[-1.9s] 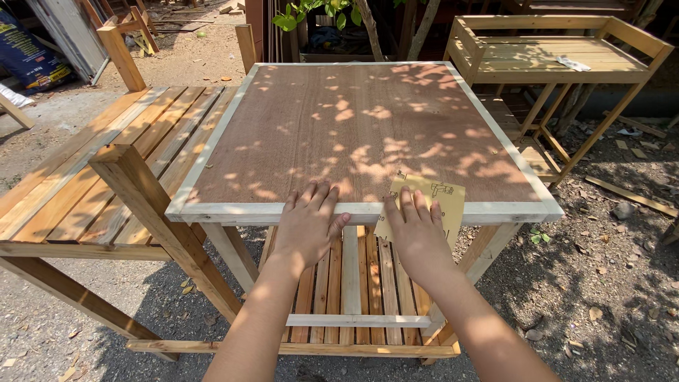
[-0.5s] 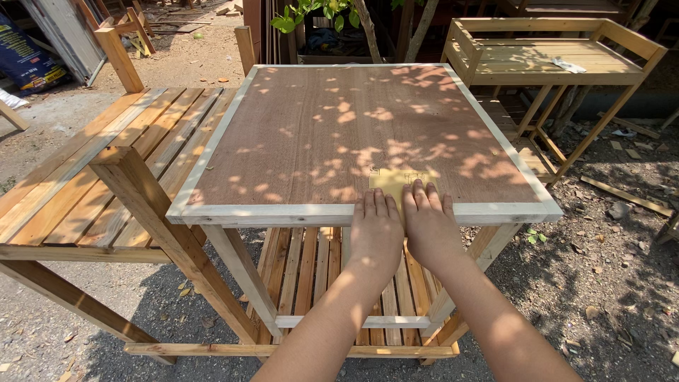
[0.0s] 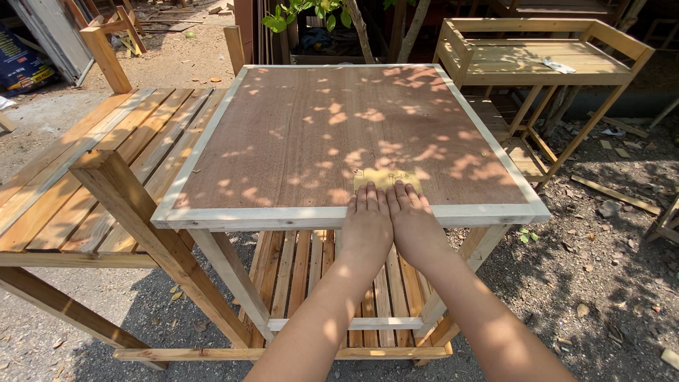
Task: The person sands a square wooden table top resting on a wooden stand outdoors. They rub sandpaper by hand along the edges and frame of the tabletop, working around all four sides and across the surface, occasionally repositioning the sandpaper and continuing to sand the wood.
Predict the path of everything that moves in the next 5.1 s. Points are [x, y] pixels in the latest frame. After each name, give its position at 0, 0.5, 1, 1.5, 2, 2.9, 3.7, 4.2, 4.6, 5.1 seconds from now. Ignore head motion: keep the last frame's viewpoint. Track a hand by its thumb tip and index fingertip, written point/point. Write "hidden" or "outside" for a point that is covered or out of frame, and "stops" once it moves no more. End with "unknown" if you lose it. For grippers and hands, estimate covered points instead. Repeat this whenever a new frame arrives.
yellow sandpaper sheet: [388, 189] [384, 192] [391, 202] [399, 201] [408, 197] [431, 191] [463, 195] [469, 188] [463, 191] [456, 190]
left hand: [383, 222]/[378, 189] [373, 243]/[378, 199] [387, 242]/[385, 203] [398, 248]/[394, 206] [412, 235]/[406, 197] [440, 231]/[436, 192] [475, 234]/[475, 193] [481, 224]/[479, 188] [465, 239]/[466, 197] [453, 225]/[449, 189]
right hand: [402, 227]/[391, 193] [400, 232]/[390, 195] [407, 240]/[397, 202] [417, 237]/[407, 201] [428, 236]/[420, 197] [455, 230]/[447, 193] [489, 235]/[485, 195] [493, 230]/[492, 192] [486, 237]/[481, 195] [468, 231]/[462, 195]

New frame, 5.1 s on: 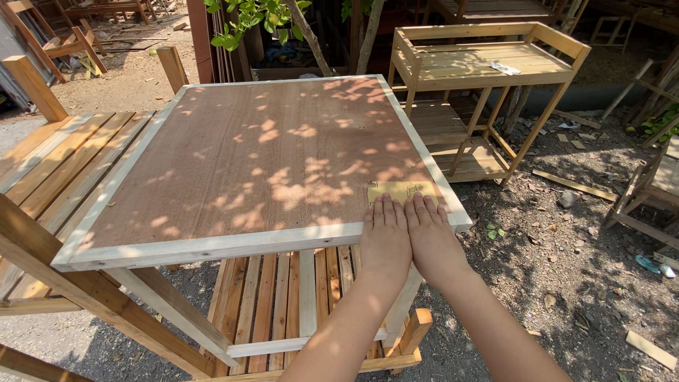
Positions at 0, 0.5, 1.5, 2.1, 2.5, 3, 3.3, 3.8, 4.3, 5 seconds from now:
yellow sandpaper sheet: [403, 198] [380, 204] [349, 200] [339, 210] [328, 205] [320, 215] [312, 202] [304, 205] [296, 213] [275, 205]
left hand: [403, 234]/[396, 198] [374, 237]/[369, 200] [350, 237]/[343, 202] [337, 247]/[330, 212] [324, 237]/[316, 201] [318, 252]/[311, 217] [308, 238]/[301, 200] [298, 247]/[295, 209] [291, 251]/[285, 215] [268, 242]/[265, 205]
right hand: [418, 238]/[410, 203] [390, 247]/[380, 207] [367, 238]/[358, 202] [356, 250]/[347, 215] [343, 250]/[334, 208] [337, 257]/[327, 219] [325, 236]/[316, 203] [316, 243]/[306, 209] [312, 256]/[299, 218] [283, 239]/[275, 208]

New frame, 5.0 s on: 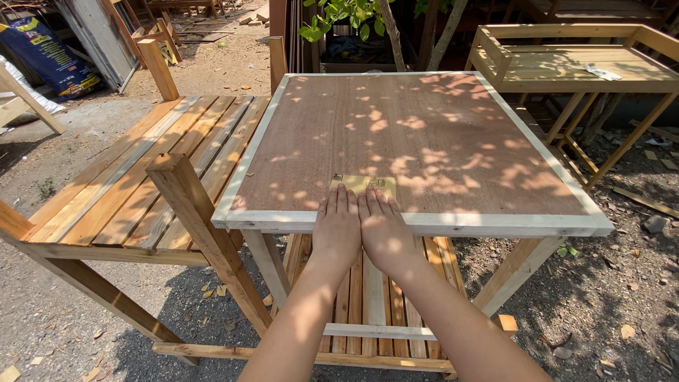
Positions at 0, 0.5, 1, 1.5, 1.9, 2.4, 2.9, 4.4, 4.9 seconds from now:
yellow sandpaper sheet: [363, 193] [352, 195] [335, 203] [318, 208] [307, 209] [289, 212] [274, 202] [344, 220] [304, 211]
left hand: [353, 228]/[352, 192] [341, 227]/[336, 193] [323, 237]/[319, 203] [306, 240]/[301, 205] [298, 238]/[291, 204] [281, 245]/[272, 207] [266, 247]/[254, 211] [303, 241]/[313, 214] [257, 217]/[252, 205]
right hand: [369, 227]/[363, 195] [359, 236]/[349, 197] [339, 246]/[332, 208] [325, 251]/[314, 209] [314, 249]/[303, 209] [298, 253]/[284, 213] [289, 246]/[269, 209] [341, 265]/[332, 214] [313, 243]/[279, 207]

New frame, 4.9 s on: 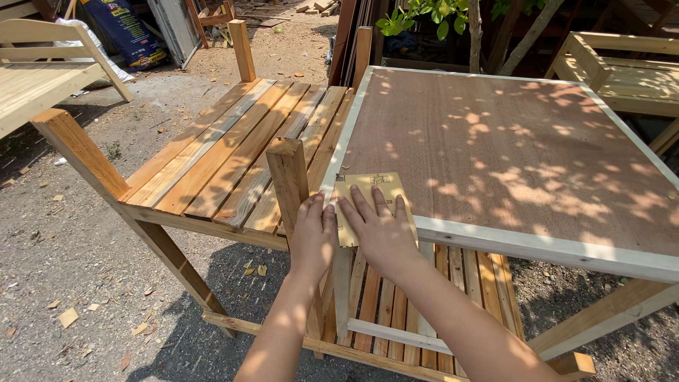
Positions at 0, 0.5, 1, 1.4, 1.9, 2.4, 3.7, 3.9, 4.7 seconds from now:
yellow sandpaper sheet: [373, 209] [411, 217] [441, 231] [465, 233] [461, 233] [604, 257] [669, 262] [668, 258] [414, 239]
left hand: [327, 208]/[320, 195] [348, 195]/[334, 177] [374, 197]/[366, 176] [370, 197]/[362, 176] [370, 195]/[364, 177] [369, 196]/[365, 177] [356, 198]/[353, 177] [373, 202]/[369, 174] [443, 259]/[449, 221]
right hand: [379, 243]/[348, 201] [403, 241]/[391, 203] [428, 254]/[413, 207] [458, 261]/[439, 213] [429, 255]/[428, 211] [554, 268]/[577, 218] [625, 287]/[628, 231] [642, 274]/[636, 220] [477, 268]/[474, 212]

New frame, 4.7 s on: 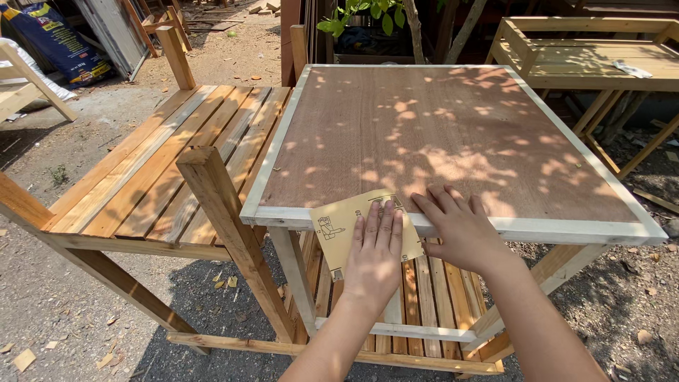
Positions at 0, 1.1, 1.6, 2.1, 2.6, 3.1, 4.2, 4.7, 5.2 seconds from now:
yellow sandpaper sheet: [365, 231] [356, 230] [283, 219] [319, 218] [331, 224] [255, 231] [263, 232] [291, 236] [299, 236]
left hand: [394, 248]/[396, 210] [382, 239]/[380, 205] [305, 228]/[298, 188] [339, 234]/[335, 195] [353, 231]/[346, 196] [292, 227]/[268, 196] [296, 238]/[269, 201] [313, 240]/[281, 205] [319, 239]/[296, 202]
right hand: [428, 251]/[420, 199] [404, 217]/[388, 178] [402, 236]/[399, 185] [409, 237]/[399, 185] [405, 238]/[398, 188] [383, 239]/[370, 189] stops

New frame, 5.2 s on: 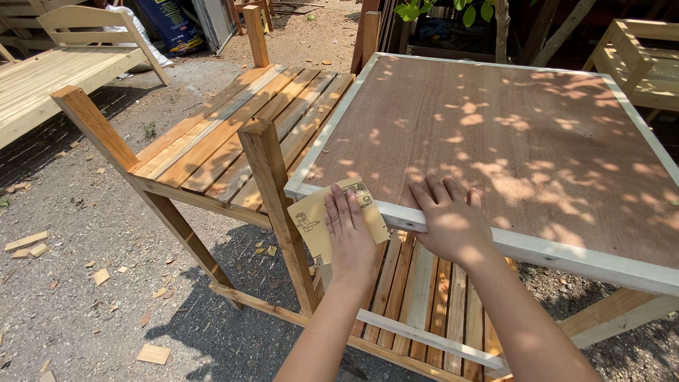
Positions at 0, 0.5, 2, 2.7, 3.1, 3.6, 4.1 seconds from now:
yellow sandpaper sheet: [337, 220] [311, 209] [293, 193] [289, 197] [292, 196] [313, 202] [321, 192]
left hand: [356, 226]/[340, 187] [337, 222]/[321, 182] [302, 219]/[281, 186] [287, 205]/[279, 174] [294, 212]/[284, 182] [332, 211]/[328, 174] [330, 204]/[334, 179]
right hand: [418, 239]/[414, 185] [412, 237]/[409, 183] [399, 236]/[391, 183] [390, 232]/[382, 180] [392, 229]/[382, 180] [405, 226]/[412, 181] [433, 208]/[440, 179]

